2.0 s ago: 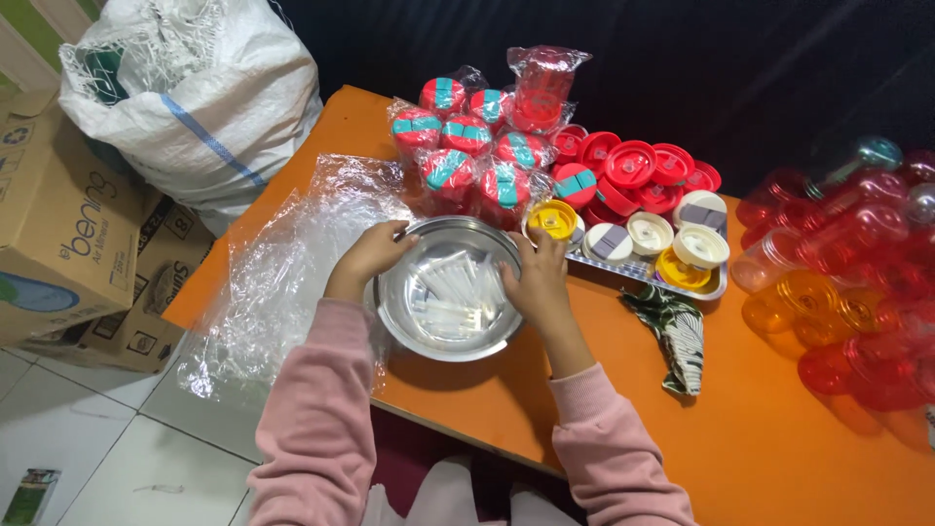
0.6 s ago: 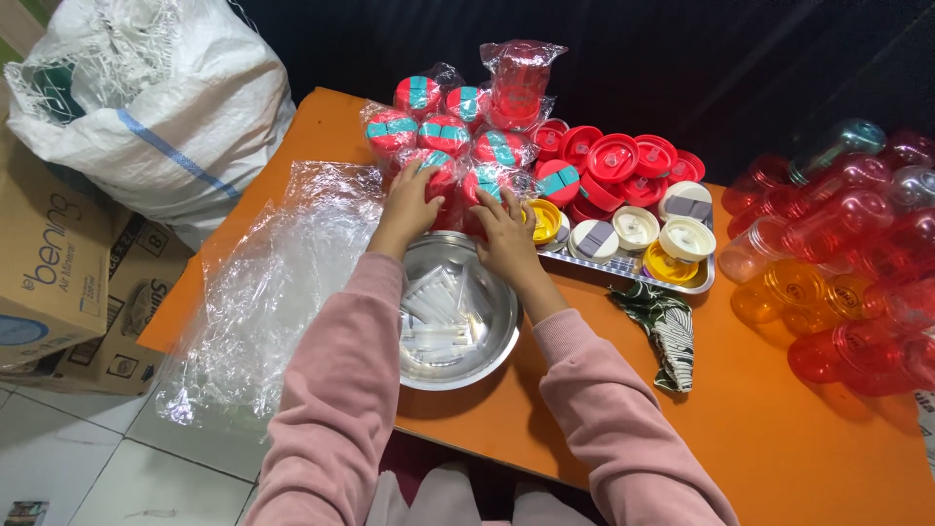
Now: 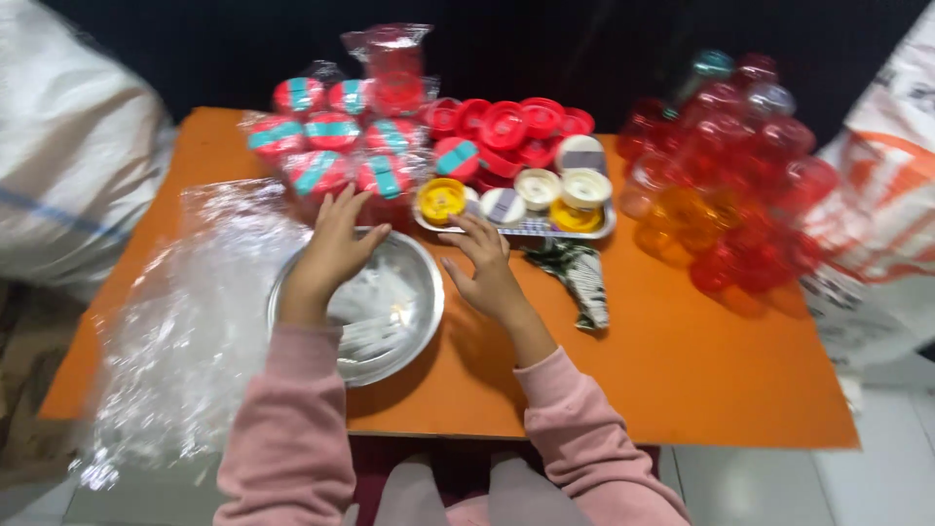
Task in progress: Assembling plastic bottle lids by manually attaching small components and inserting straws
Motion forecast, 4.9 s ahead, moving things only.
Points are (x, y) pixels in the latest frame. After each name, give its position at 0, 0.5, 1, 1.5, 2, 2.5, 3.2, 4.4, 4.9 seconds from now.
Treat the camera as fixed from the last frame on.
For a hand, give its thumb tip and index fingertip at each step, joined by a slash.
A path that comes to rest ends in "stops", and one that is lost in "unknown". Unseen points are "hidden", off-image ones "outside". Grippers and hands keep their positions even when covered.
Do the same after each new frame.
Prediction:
translucent red bottle: (793, 191) (793, 191) (793, 191) (772, 205) (796, 216) (520, 252) (510, 259) (514, 271) (507, 258)
green and white patterned cloth: (577, 279) (577, 279) (577, 279) (577, 279) (577, 279) (577, 279) (571, 267) (528, 303) (514, 262)
left hand: (389, 232)/(371, 195) (584, 294)/(588, 266) (699, 270)/(707, 243) (791, 213)/(762, 176) (797, 249)/(807, 206) (484, 230)/(525, 221) (487, 238)/(499, 229) (498, 242)/(520, 245) (495, 238)/(513, 236)
right hand: (443, 263)/(439, 240) (624, 303)/(624, 286) (777, 278)/(794, 261) (803, 208)/(838, 198) (798, 223)/(896, 212) (520, 286)/(543, 253) (560, 281)/(584, 280) (511, 261)/(498, 250) (493, 272)/(488, 253)

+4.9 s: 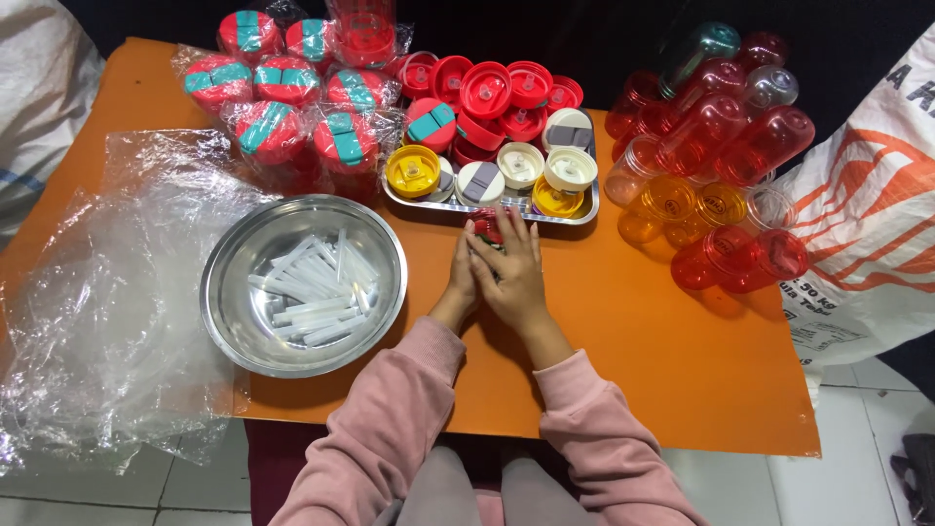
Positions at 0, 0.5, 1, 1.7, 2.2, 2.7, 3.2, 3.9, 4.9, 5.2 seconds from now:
green and white patterned cloth: (494, 248) (484, 265) (497, 245) (499, 249) (492, 266) (497, 262) (507, 252) (512, 252) (499, 246) (497, 251)
left hand: (474, 219)/(494, 217) (480, 220)/(516, 224) (474, 220)/(507, 225) (464, 218)/(500, 216) (462, 219)/(505, 221) (459, 223)/(502, 219) (462, 216)/(502, 217) (459, 222)/(492, 222) (454, 216)/(491, 214) (440, 219)/(477, 217)
right hand: (470, 258)/(465, 236) (467, 265)/(467, 234) (502, 249)/(495, 217) (500, 258)/(494, 224) (483, 274)/(478, 246) (492, 272)/(484, 244) (504, 255)/(491, 233) (527, 242)/(510, 220) (498, 247)/(482, 235) (478, 261)/(463, 248)

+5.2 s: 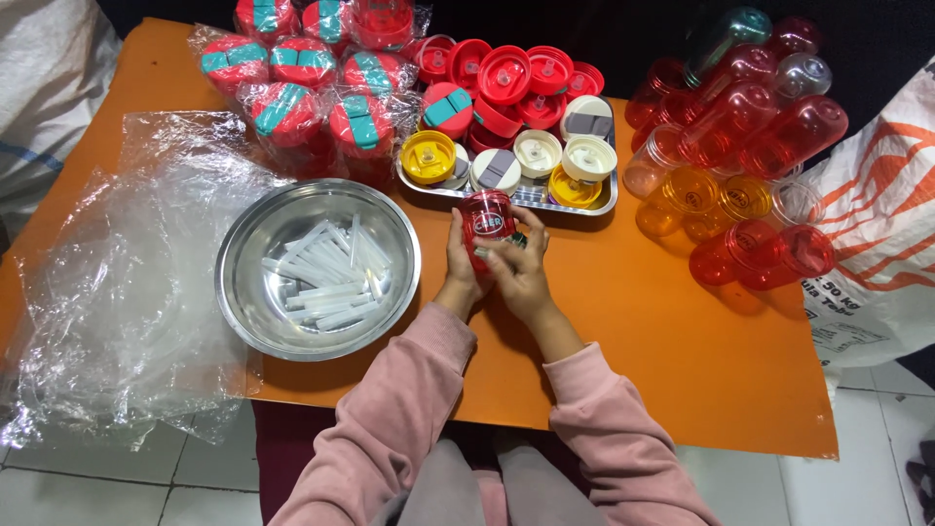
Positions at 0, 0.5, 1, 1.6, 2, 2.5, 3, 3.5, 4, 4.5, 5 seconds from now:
translucent red bottle: (489, 231) (499, 238) (516, 249) (496, 239) (494, 238) (491, 228) (485, 228) (486, 231) (504, 241) (511, 243) (513, 246)
green and white patterned cloth: (511, 244) (513, 238) (526, 236) (517, 236) (519, 239) (504, 252) (498, 249) (511, 241) (521, 232) (527, 233) (537, 227)
left hand: (453, 210)/(491, 208) (471, 204)/(510, 211) (494, 212)/(520, 216) (461, 207)/(508, 208) (451, 212)/(510, 208) (451, 205)/(494, 204) (449, 205)/(495, 201) (439, 211)/(487, 208) (465, 204)/(510, 214) (480, 208)/(513, 218) (484, 208)/(525, 223)
right hand: (491, 254)/(476, 240) (507, 245)/(496, 225) (518, 238)/(507, 222) (511, 251)/(495, 229) (513, 251)/(494, 231) (482, 265)/(471, 249) (476, 259)/(465, 243) (492, 253)/(481, 235) (518, 237)/(505, 220) (501, 243)/(492, 231) (523, 232)/(514, 217)

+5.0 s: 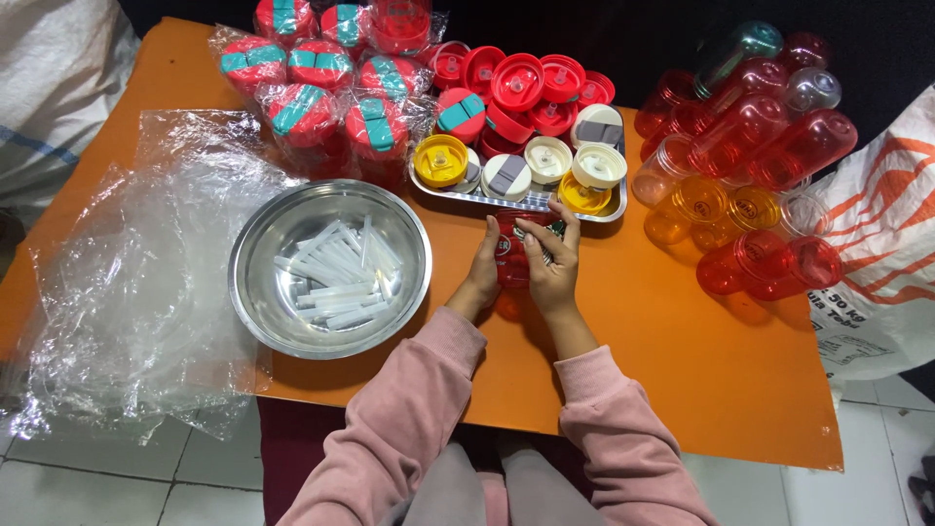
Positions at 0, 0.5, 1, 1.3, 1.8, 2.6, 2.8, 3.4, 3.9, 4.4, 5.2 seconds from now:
translucent red bottle: (519, 248) (499, 232) (505, 237) (495, 232) (506, 247) (487, 235) (489, 233) (487, 235) (481, 229) (494, 221) (492, 228)
green and white patterned cloth: (544, 229) (537, 225) (531, 237) (533, 236) (546, 233) (532, 237) (515, 246) (510, 251) (506, 250) (523, 238) (524, 242)
left hand: (492, 210)/(531, 226) (460, 206)/(505, 198) (469, 220)/(500, 224) (454, 214)/(503, 208) (472, 215)/(514, 216) (446, 207)/(499, 203) (450, 209)/(499, 202) (448, 205)/(496, 203) (440, 209)/(485, 202) (480, 213)/(488, 202) (464, 214)/(488, 207)
right hand: (530, 235)/(520, 220) (537, 235)/(528, 212) (518, 251)/(506, 229) (519, 247)/(512, 225) (531, 244)/(522, 220) (523, 247)/(516, 222) (495, 262)/(483, 242) (495, 266)/(478, 249) (485, 267)/(474, 249) (513, 250)/(510, 224) (512, 256)/(507, 230)

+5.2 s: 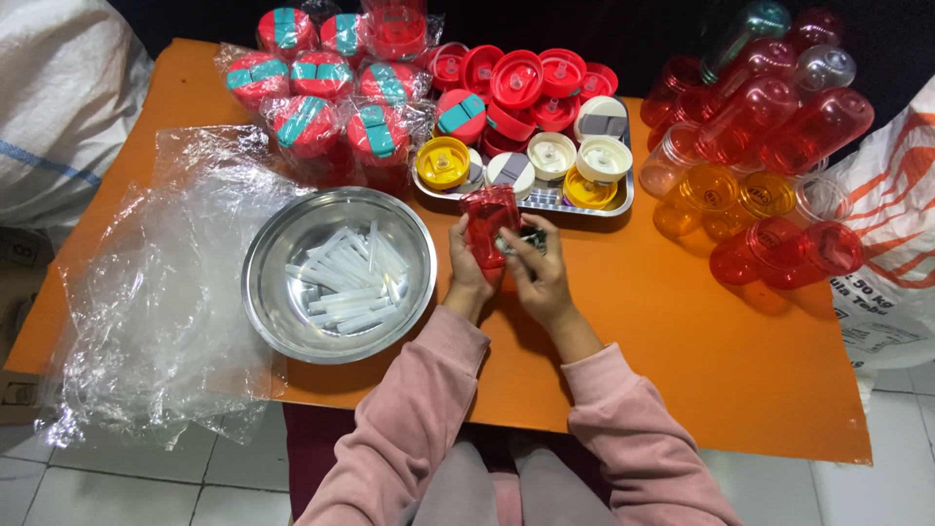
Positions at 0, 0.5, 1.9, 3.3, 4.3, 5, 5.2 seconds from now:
translucent red bottle: (492, 226) (505, 239) (510, 246) (497, 244) (502, 242) (495, 238) (492, 236)
green and white patterned cloth: (522, 240) (534, 230) (539, 230) (546, 233) (533, 241) (538, 239) (526, 249)
left hand: (463, 213)/(488, 205) (476, 216)/(505, 211) (473, 212)/(519, 213) (460, 210)/(511, 202) (471, 212)/(517, 208) (458, 213)/(504, 205) (454, 212)/(502, 205)
right hand: (511, 254)/(504, 228) (529, 242)/(522, 215) (537, 240)/(519, 220) (536, 242)/(526, 217) (510, 255)/(502, 239) (527, 250)/(513, 231) (508, 263)/(494, 246)

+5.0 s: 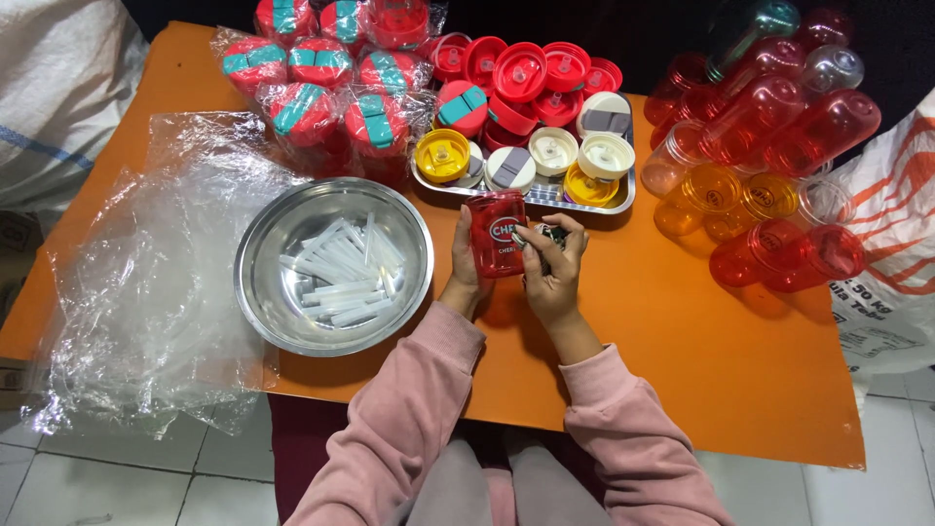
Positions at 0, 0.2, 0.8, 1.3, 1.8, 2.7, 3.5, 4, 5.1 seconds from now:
translucent red bottle: (498, 234) (495, 231) (508, 231) (507, 242) (512, 243) (488, 230) (492, 215) (495, 214) (508, 214)
green and white patterned cloth: (542, 235) (530, 246) (536, 241) (547, 224) (548, 225) (525, 245) (533, 240) stops
left hand: (461, 207)/(508, 201) (457, 206)/(505, 201) (479, 207)/(509, 207) (473, 208)/(518, 210) (472, 207)/(529, 211) (457, 208)/(495, 206) (450, 202)/(492, 196) (455, 196)/(499, 196) (474, 195)/(508, 198)
right hand: (530, 246)/(517, 227) (511, 259)/(498, 241) (516, 252)/(505, 235) (540, 235)/(531, 216) (541, 237)/(531, 214) (512, 256)/(501, 231) (522, 245)/(526, 216) (525, 243)/(522, 220) (518, 248)/(511, 232)

